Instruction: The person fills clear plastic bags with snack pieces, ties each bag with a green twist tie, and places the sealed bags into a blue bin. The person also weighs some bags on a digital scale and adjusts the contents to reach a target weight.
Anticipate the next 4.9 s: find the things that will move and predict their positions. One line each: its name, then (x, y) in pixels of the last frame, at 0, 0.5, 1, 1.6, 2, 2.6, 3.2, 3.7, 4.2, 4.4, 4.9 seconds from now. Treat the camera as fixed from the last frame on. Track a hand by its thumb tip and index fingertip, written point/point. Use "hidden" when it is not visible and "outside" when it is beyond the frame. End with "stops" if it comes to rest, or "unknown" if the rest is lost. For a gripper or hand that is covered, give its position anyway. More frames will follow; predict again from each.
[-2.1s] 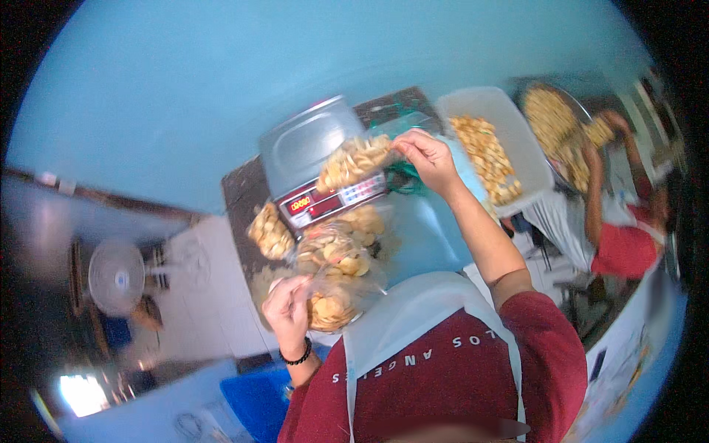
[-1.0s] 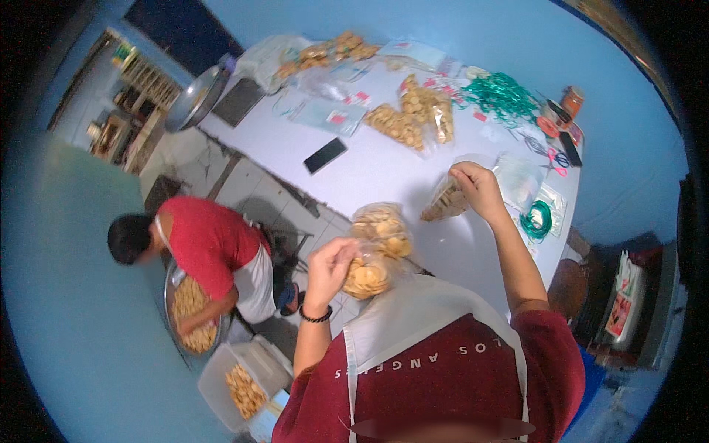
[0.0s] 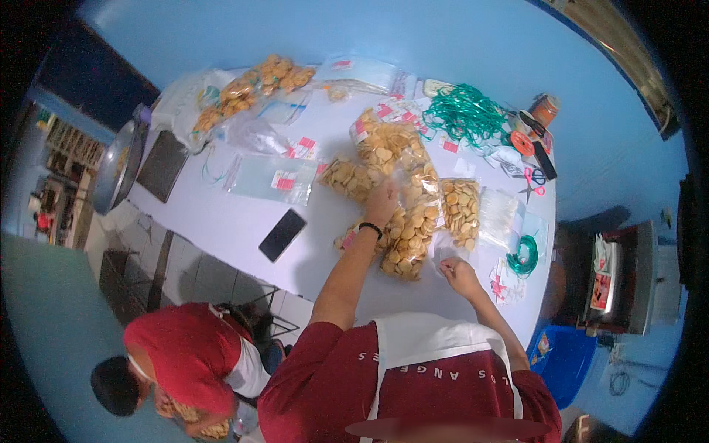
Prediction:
bunch of clear snack bags: (403, 230) (387, 230) (387, 230) hidden hidden hidden hidden hidden hidden hidden hidden
left hand: (395, 188)/(391, 183) (348, 344)/(340, 341) (404, 410)/(401, 407) outside outside outside outside outside outside stops
right hand: (444, 268)/(444, 266) (429, 326)/(427, 320) (386, 391)/(382, 385) outside outside outside (242, 441)/(240, 436) outside outside outside outside

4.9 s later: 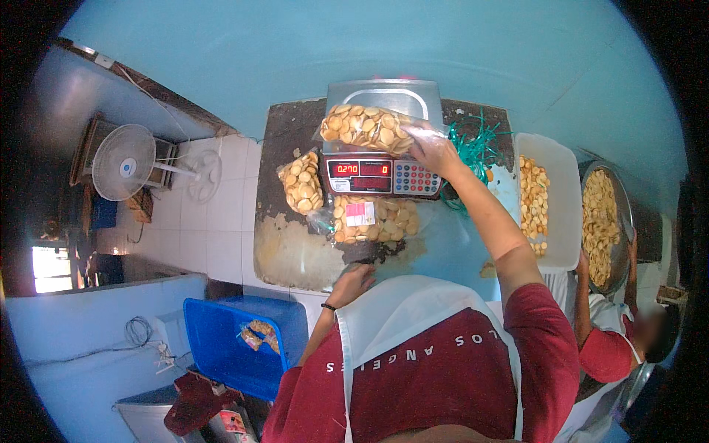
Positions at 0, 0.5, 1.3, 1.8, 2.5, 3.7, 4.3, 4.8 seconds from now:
long clear snack bag with pink label: (368, 127) (368, 126) (369, 125) (375, 127) (375, 127) (392, 197) (379, 258) (395, 258)
handful of round snack chips: hidden hidden (413, 135) (459, 194) (427, 213) hidden (437, 215) (437, 215)
left hand: (373, 281)/(372, 269) (374, 281)/(373, 271) (376, 282)/(375, 272) (357, 258)/(354, 242) (356, 262)/(353, 241) (404, 289)/(355, 206) (385, 290)/(368, 243) (404, 282)/(413, 256)
right hand: (410, 152)/(402, 125) (396, 157)/(402, 125) (407, 135)/(405, 125) (454, 200)/(450, 189) (426, 219)/(421, 205) (381, 283)/(388, 211) (398, 279)/(390, 250) (391, 280)/(391, 275)

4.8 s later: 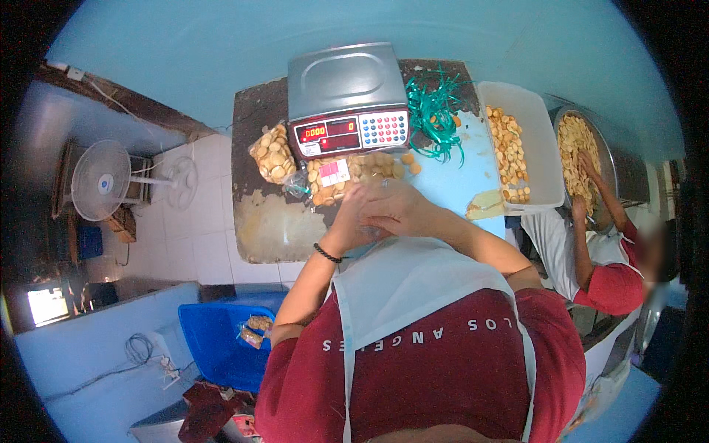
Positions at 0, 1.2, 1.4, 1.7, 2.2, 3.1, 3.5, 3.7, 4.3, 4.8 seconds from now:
long clear snack bag with pink label: (374, 208) (375, 219) (377, 218) (391, 209) (403, 122) (380, 77) (372, 193) (372, 216) (372, 211) (378, 211)
green twist tie: hidden hidden (430, 142) (401, 170) (366, 147) (324, 135) (386, 189) (386, 201) (371, 200) (371, 192)
left hand: (387, 228)/(390, 198) (377, 213)/(378, 198) (379, 213)/(378, 199) (397, 197)/(396, 185) (344, 106)/(349, 108) (278, 91)/(303, 104) (367, 182)/(362, 174) (372, 196)/(367, 185) (357, 180)/(353, 176) (372, 195)/(369, 183)
right hand: (371, 220)/(370, 215) (428, 144)/(429, 138) (430, 144)/(432, 141) (408, 179)/(407, 173) (372, 196)/(375, 205) (364, 157)/(384, 167) (394, 190)/(406, 185) (393, 209)/(398, 207) (380, 219)/(393, 219) (377, 194)/(369, 186)

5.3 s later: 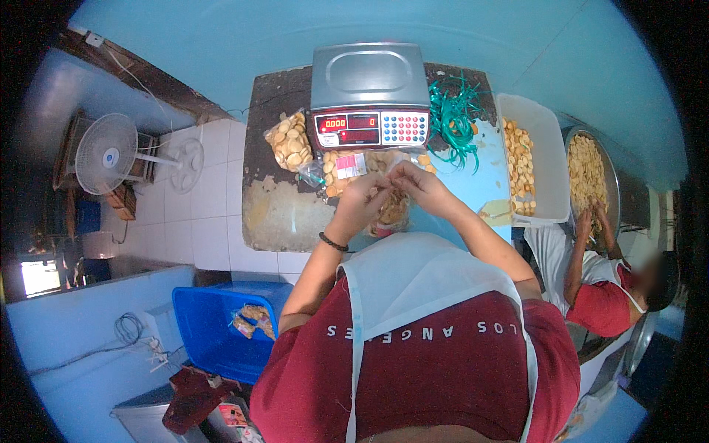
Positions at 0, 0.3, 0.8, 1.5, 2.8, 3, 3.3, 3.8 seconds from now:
long clear snack bag with pink label: (388, 208) (387, 207) (382, 204) (384, 208) (378, 200) (361, 220) (339, 223) (321, 217)
green twist tie: (387, 185) (386, 182) (387, 181) (392, 183) (382, 186) (373, 198) (312, 191) (293, 206)
clear snack bag with green tie: (290, 143) (290, 143) (290, 143) (290, 143) (290, 143) (290, 143) (290, 143) (282, 167)
left hand: (388, 193)/(387, 185) (382, 190)/(378, 186) (364, 190)/(359, 192) (386, 195)/(385, 186) (359, 194)/(351, 187) (366, 193)/(351, 171) (317, 191)/(304, 164) (274, 187)/(277, 189)
right hand: (395, 182)/(393, 179) (395, 183)/(389, 178) (415, 170)/(410, 166) (398, 180)/(393, 174) (405, 189)/(401, 187) (387, 207)/(384, 204) (402, 205)/(402, 202) (421, 227)/(423, 224)

